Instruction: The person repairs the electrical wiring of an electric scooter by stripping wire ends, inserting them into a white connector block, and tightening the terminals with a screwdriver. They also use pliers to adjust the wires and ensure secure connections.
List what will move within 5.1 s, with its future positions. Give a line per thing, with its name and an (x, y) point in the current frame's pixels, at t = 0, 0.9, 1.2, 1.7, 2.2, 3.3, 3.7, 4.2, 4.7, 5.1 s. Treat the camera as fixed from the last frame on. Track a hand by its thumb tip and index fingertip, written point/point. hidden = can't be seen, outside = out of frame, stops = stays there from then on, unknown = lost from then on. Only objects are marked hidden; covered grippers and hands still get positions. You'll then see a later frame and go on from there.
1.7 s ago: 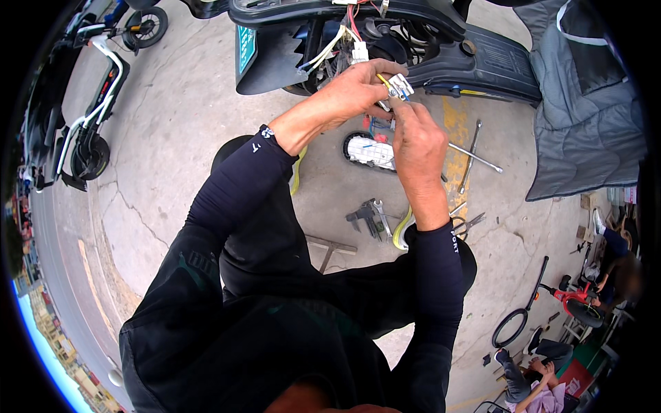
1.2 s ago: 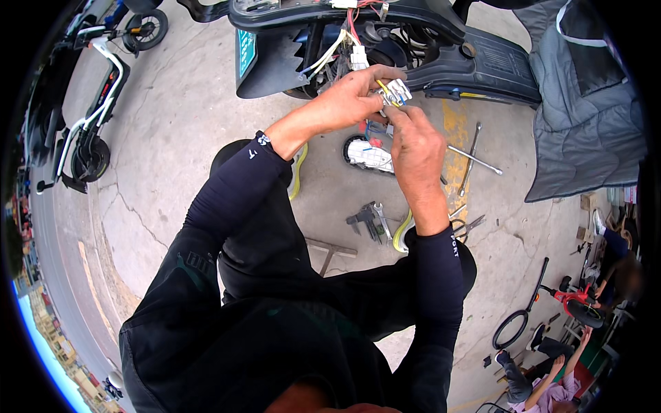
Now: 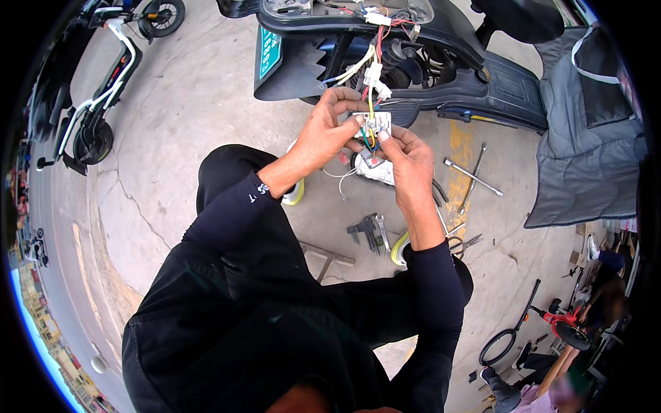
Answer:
white connector block with colored wires: (373, 125) (367, 121) (369, 121) (369, 120) (368, 121) (371, 119) (363, 119) (353, 117) (327, 127) (328, 123)
left hand: (363, 118)/(357, 95) (366, 128)/(368, 108) (359, 130)/(370, 112) (353, 127)/(369, 112) (351, 123)/(368, 110) (365, 125)/(374, 107) (366, 124)/(372, 112) (356, 122)/(359, 106) (336, 128)/(324, 111) (336, 126)/(323, 108)
right hand: (381, 132)/(379, 127) (358, 78)/(348, 63) (367, 78)/(360, 70) (398, 97)/(395, 92) (404, 85)/(401, 78) (380, 100)/(384, 94) (374, 100)/(378, 95) (426, 132)/(422, 132) (386, 177)/(387, 174) (383, 176)/(386, 176)

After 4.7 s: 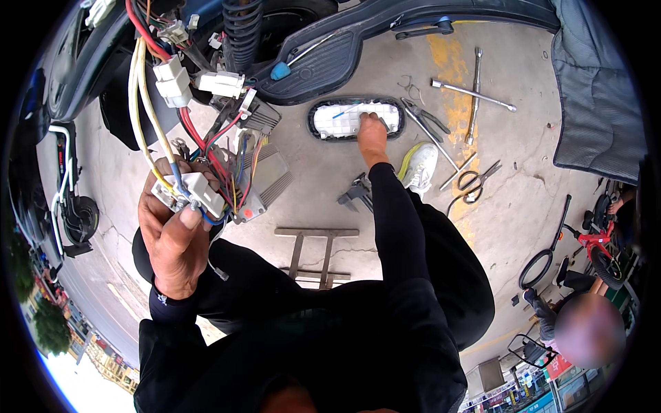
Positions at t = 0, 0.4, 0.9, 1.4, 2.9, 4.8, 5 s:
white connector block with colored wires: (189, 196) (188, 187) (201, 147) (262, 122) (261, 136) (253, 130) (257, 129)
left hand: (191, 206)/(185, 157) (190, 202)/(181, 154) (202, 157)/(204, 117) (264, 137)/(263, 94) (262, 174)/(287, 114) (272, 163)/(291, 109) (274, 160)/(293, 107)
right hand: (363, 122)/(364, 117) (360, 121)/(363, 120) (362, 117)/(362, 114) (322, 136)/(325, 108) (315, 144)/(317, 133) (293, 157)/(291, 142) (297, 154)/(299, 141)

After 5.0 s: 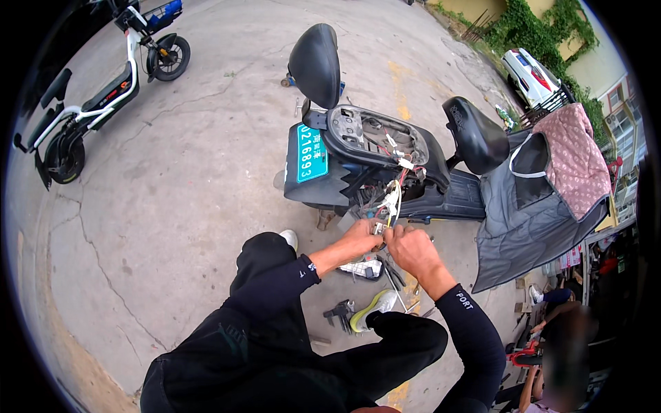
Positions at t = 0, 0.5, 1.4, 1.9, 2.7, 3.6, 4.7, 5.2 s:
right hand: (396, 241)/(398, 237) (397, 241)/(398, 237) (393, 244)/(396, 240) (396, 245)/(396, 242) (391, 234)/(394, 234) (385, 207)/(378, 197) (395, 213)/(391, 209) (394, 213)/(392, 210)

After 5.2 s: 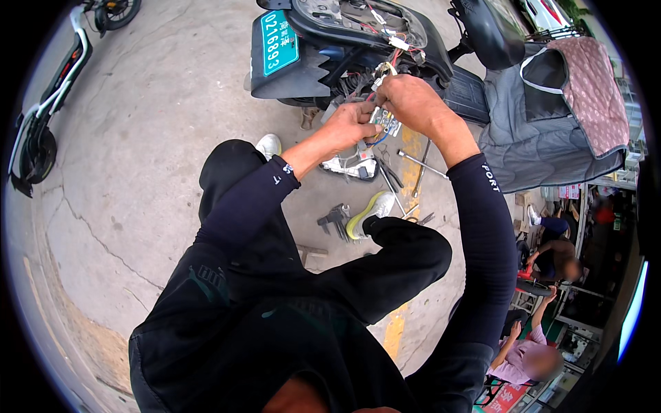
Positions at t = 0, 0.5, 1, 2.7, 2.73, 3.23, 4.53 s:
white connector block with colored wires: (385, 121) (387, 126) (377, 124) (400, 122) (399, 121) (404, 121) (392, 119)
left hand: (383, 126)/(387, 116) (383, 114)/(383, 113) (373, 118)/(368, 109) (398, 113)/(390, 116) stops
right hand: (387, 103)/(385, 100) (388, 104)/(382, 96) (349, 179)/(353, 175) (413, 135)/(415, 131) (409, 134)/(411, 130) (402, 131)/(407, 131) (401, 126)/(404, 125)

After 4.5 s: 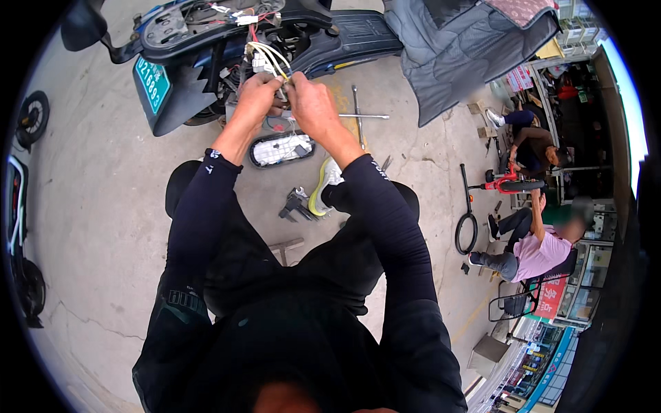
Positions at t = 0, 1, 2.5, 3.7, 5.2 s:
white connector block with colored wires: (282, 89) (287, 87) (295, 87) (295, 81) (282, 85)
right hand: (292, 90)/(296, 88) (296, 97)/(294, 90) (296, 93)/(306, 95) (296, 83)/(311, 89) (286, 85)/(293, 94)

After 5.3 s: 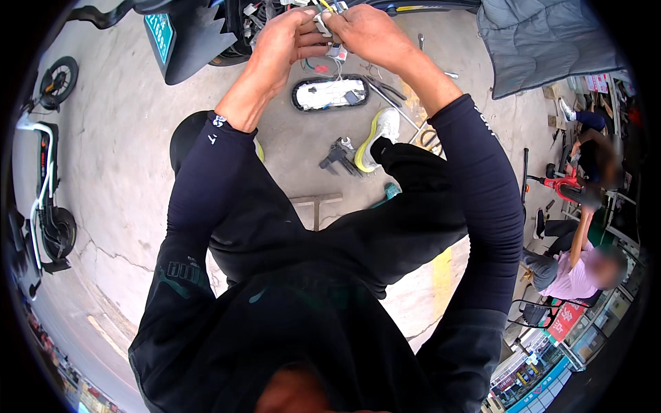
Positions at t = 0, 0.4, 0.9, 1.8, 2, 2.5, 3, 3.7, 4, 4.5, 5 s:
white connector block with colored wires: (327, 19) (303, 12) (284, 25) (317, 27) (324, 28) (327, 29) (337, 27) (331, 27) (336, 25) (338, 27) (323, 30)
yellow T-handle socket wrench: hidden (409, 217) (389, 214) (340, 223) (170, 290) (89, 326) hidden (86, 375) hidden hidden hidden
left hand: (309, 12)/(327, 13) (285, 3)/(295, 0) (284, 15)/(294, 11) (335, 36)/(322, 17) (336, 37)/(318, 17) (340, 35)/(324, 19) (348, 42)/(326, 12) (321, 16)/(326, 11) (334, 28)/(332, 12) (348, 36)/(320, 11) (335, 34)/(315, 19)
right hand: (336, 18)/(350, 30) (474, 139)/(467, 144) (371, 217)/(367, 221) (487, 164)/(492, 146) (477, 170)/(485, 148) (463, 158)/(467, 132) (524, 73)/(467, 77) (456, 32)/(437, 23) outside (411, 10)/outside (362, 6)/outside

